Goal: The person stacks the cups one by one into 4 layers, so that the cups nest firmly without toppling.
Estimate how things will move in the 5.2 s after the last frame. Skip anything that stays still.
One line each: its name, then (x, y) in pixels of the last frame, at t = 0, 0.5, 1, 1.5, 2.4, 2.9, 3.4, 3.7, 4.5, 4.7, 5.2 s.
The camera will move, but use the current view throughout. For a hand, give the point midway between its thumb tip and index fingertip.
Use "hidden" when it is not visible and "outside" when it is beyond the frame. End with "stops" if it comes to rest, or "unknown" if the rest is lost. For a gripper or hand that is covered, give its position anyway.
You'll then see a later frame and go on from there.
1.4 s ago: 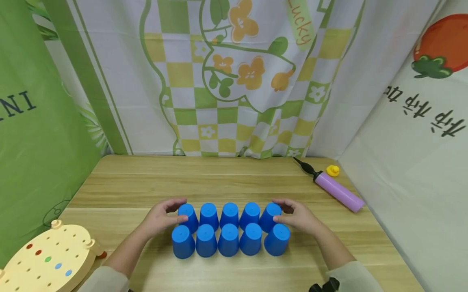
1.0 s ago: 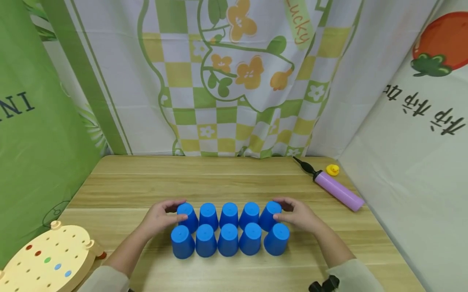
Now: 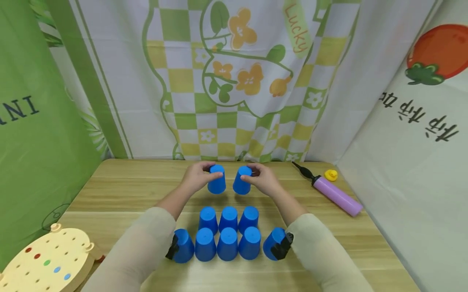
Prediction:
blue plastic cup: (216, 179) (219, 186) (220, 190) stops
blue plastic cup: (243, 180) (237, 186) (237, 191) stops
blue plastic cup: (208, 218) (208, 218) (208, 218) (208, 218) (208, 218) (209, 218) (206, 215) (200, 199) (200, 191) stops
left hand: (223, 168) (225, 175) (226, 180) (225, 180) (212, 203) (214, 210) (209, 205) (203, 189) (202, 180) stops
right hand: (247, 170) (241, 176) (240, 181) (242, 181) (252, 202) (252, 210) stops

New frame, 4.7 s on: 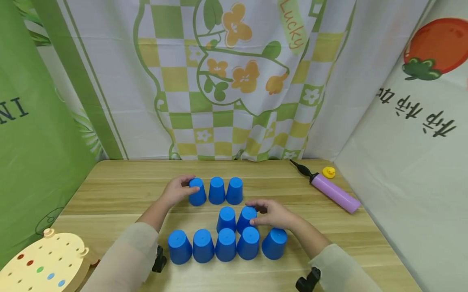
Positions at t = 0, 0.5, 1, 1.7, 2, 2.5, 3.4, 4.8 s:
blue plastic cup: (247, 217) (246, 218) (252, 204) (255, 187) (254, 190) (253, 193) stops
right hand: (250, 211) (251, 211) (258, 194) (260, 177) (259, 179) (258, 183) (264, 186) (279, 230)

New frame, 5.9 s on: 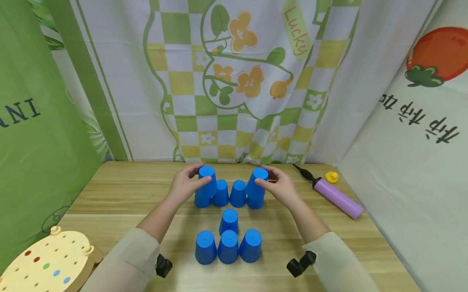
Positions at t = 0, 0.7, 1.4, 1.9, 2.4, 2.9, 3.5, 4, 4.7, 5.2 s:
blue plastic cup: (257, 182) (252, 175) stops
blue plastic cup: (251, 246) (251, 246) (251, 246) (251, 246) (251, 246) (251, 246) (251, 246) (251, 246) (257, 216) (243, 187)
left hand: (211, 170) (216, 163) (217, 163) (213, 163) (203, 184) (208, 217) (213, 236) stops

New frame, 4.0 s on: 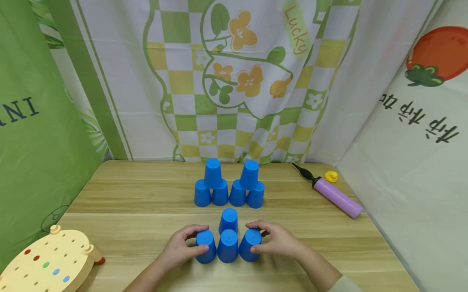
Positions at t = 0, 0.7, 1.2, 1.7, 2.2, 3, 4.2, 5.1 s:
blue plastic cup: (251, 245) (256, 215) (243, 186) (233, 161) (232, 167) (232, 173) stops
right hand: (250, 235) (258, 206) (246, 176) (233, 152) (231, 158) (230, 165) (235, 164) (239, 218)

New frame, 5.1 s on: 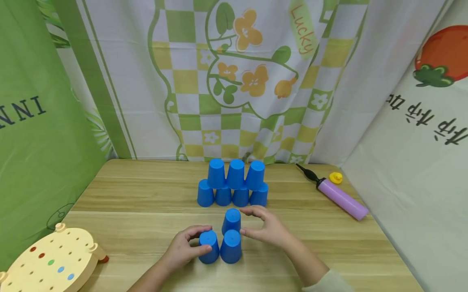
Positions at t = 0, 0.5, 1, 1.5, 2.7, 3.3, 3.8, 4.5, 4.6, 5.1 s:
blue plastic cup: (208, 247) (208, 246) (209, 247) (208, 241) (225, 153) stops
blue plastic cup: (231, 247) (231, 246) (231, 247) (236, 244) (253, 154) stops
left hand: (216, 235) (216, 235) (215, 235) (214, 227) (231, 140) (234, 138) (233, 138) (212, 155) (209, 161) (208, 179)
right hand: (242, 218) (234, 234) (232, 236) (239, 233) (257, 143) (254, 141) (254, 141) (263, 156) (263, 161) (249, 191)

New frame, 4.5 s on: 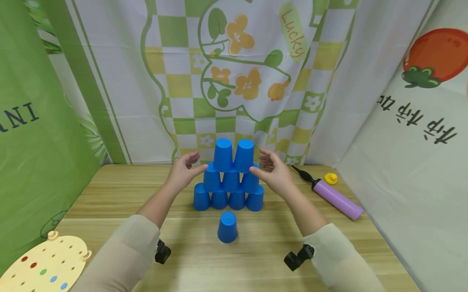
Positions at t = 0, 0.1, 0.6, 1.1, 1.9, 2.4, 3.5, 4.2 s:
blue plastic cup: (227, 227) (227, 227) (227, 227) (228, 226) (228, 227) (238, 198) (233, 129) (234, 129)
left hand: (207, 158) (205, 164) (203, 183) (205, 186) stops
right hand: (258, 159) (258, 164) (244, 193) (231, 213) (232, 215) (242, 186) (237, 114) (239, 114)

